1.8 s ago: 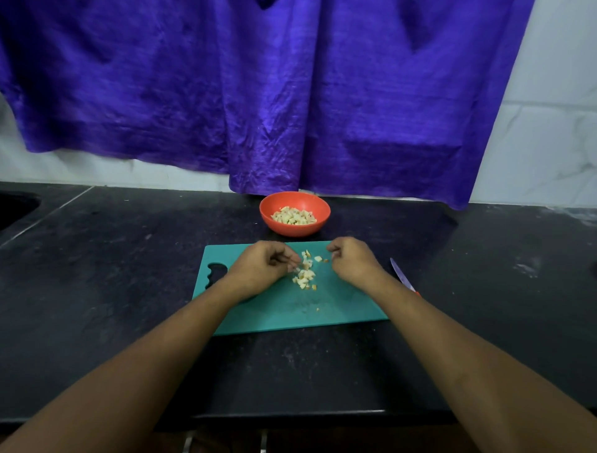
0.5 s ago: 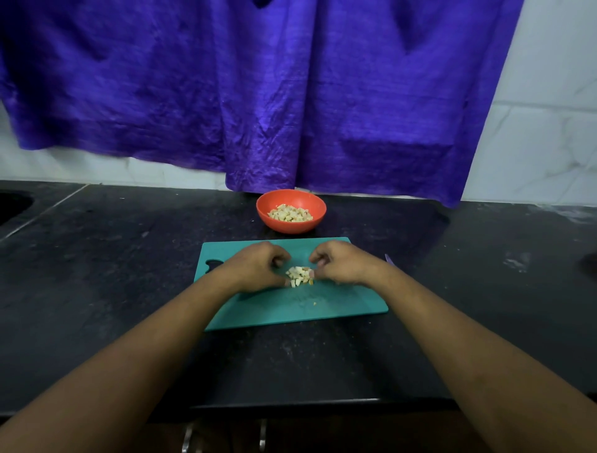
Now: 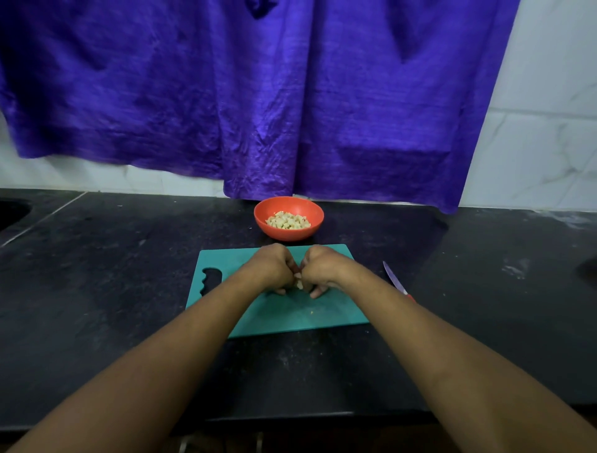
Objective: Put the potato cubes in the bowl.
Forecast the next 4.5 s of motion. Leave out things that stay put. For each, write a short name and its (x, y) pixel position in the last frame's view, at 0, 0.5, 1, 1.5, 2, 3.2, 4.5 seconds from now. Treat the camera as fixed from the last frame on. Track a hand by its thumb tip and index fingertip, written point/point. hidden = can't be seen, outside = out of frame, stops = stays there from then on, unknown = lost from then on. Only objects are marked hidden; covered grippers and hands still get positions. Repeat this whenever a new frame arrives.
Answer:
pale potato cubes: (299, 281) (316, 269) (332, 270) (319, 289) (319, 280) (301, 282) (294, 282)
left hand: (294, 285)/(300, 280) (306, 265)/(314, 258) (288, 275)/(288, 264) (299, 286)/(300, 289) (300, 281)/(303, 273) (274, 262)/(277, 258) (272, 283)/(286, 264)
right hand: (307, 288)/(300, 275) (317, 266)/(301, 260) (317, 262)/(315, 264) (315, 291)/(310, 286) (313, 272)/(303, 279) (303, 188)/(299, 195) (302, 284)/(287, 283)

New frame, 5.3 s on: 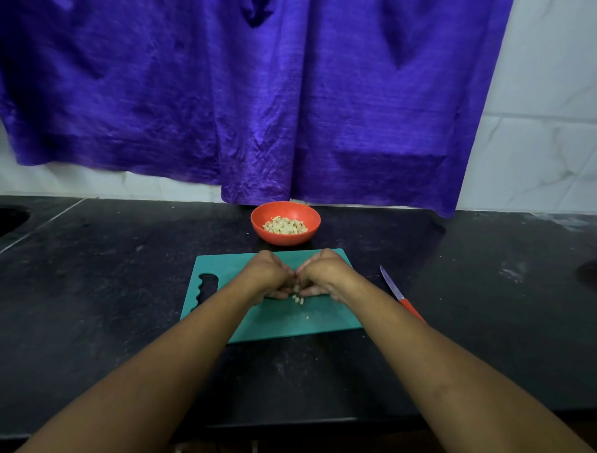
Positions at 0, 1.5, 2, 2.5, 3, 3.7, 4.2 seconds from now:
pale potato cubes: (298, 294) (328, 277) (300, 289) (317, 284) (307, 268) (302, 290) (302, 290)
left hand: (290, 283)/(294, 280) (299, 291)/(294, 284) (291, 287)/(292, 288) (286, 284)/(287, 284) (296, 254)/(301, 247) (270, 260)/(273, 257) (274, 264)/(275, 261)
right hand: (303, 285)/(298, 272) (316, 275)/(311, 272) (300, 295)/(302, 285) (305, 278)/(302, 276) (304, 261)/(292, 256) (292, 205)/(285, 205) (300, 214)/(291, 207)

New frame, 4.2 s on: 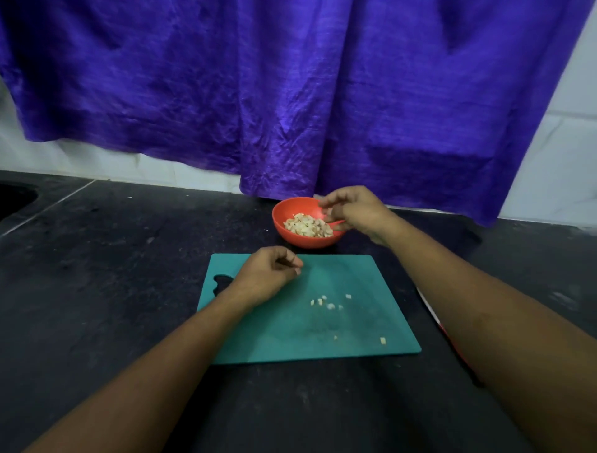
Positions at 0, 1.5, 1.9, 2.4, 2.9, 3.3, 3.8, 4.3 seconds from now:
left hand: (298, 271)/(300, 267) (317, 302)/(318, 289) (318, 305)/(318, 291) (316, 300)/(322, 299) (317, 298)/(319, 298) (300, 296)/(304, 291) (294, 294)/(304, 289) (297, 292)/(305, 290)
right hand: (330, 216)/(320, 207) (399, 302)/(391, 298) (362, 304)/(354, 298) (354, 294)/(341, 293) (339, 290)/(327, 288) (342, 300)/(322, 295) (335, 302)/(322, 300) (338, 290)/(334, 290)

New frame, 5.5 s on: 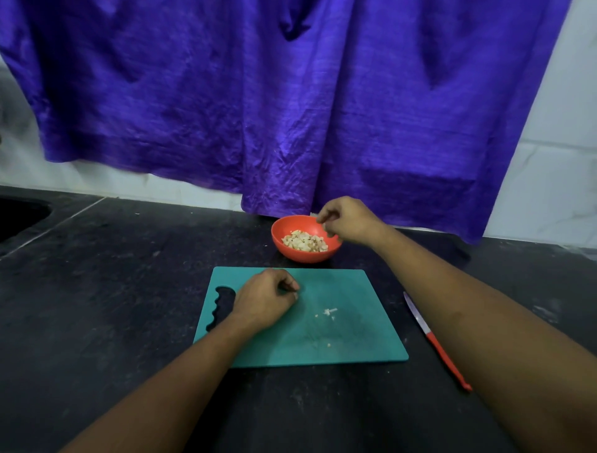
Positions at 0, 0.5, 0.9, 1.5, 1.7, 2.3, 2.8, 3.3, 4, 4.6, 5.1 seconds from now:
right hand: (330, 228)/(318, 224) (346, 308)/(328, 308) (339, 304)/(326, 304) (343, 309)/(337, 315) (334, 306)/(330, 311) (351, 257)/(349, 254) (328, 227)/(317, 227) (348, 250)/(337, 247) (360, 298)/(346, 296) (344, 305)/(345, 305) (347, 270)/(347, 269)

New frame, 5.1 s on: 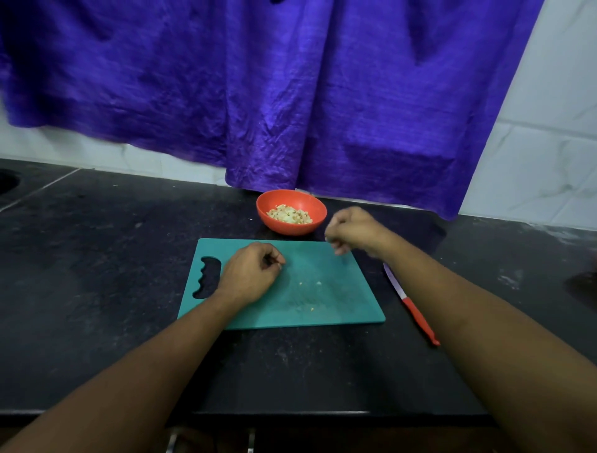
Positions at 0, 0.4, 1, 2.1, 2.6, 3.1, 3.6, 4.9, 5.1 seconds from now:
right hand: (330, 240)/(330, 238) (316, 194)/(308, 195) (313, 216)/(299, 216) (317, 295)/(315, 302) (313, 292)/(316, 300) (303, 276)/(302, 282) (299, 273)/(298, 273) (300, 238)/(287, 244) (300, 277)/(291, 274)

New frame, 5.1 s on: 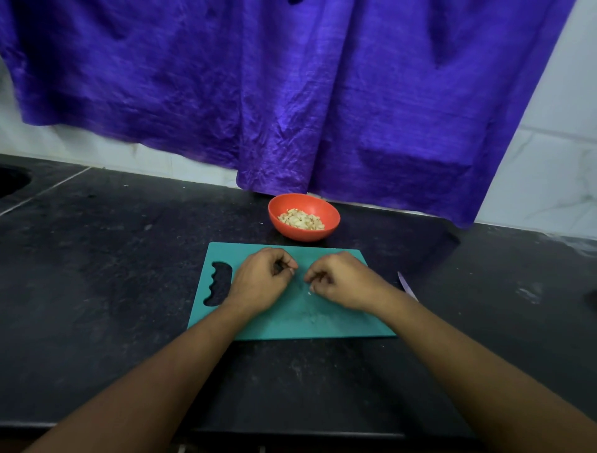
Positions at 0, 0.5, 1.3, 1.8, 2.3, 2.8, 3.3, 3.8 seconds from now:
knife with red handle: (409, 289) (409, 289) (409, 289) (409, 289) (409, 289) (409, 289) (434, 319) (416, 317)
left hand: (290, 270)/(295, 269) (289, 269)/(296, 269) (289, 268)/(295, 267) (278, 272)/(278, 257) (262, 280)/(261, 273) (255, 280)/(256, 272) (274, 285)/(274, 276) (290, 307)/(292, 294)
right hand: (314, 287)/(305, 283) (318, 255)/(316, 262) (323, 204)/(325, 202) (357, 292)/(358, 266) (356, 301)/(357, 287) (290, 270)/(298, 265) (423, 313)/(427, 303) (395, 303)/(396, 307)

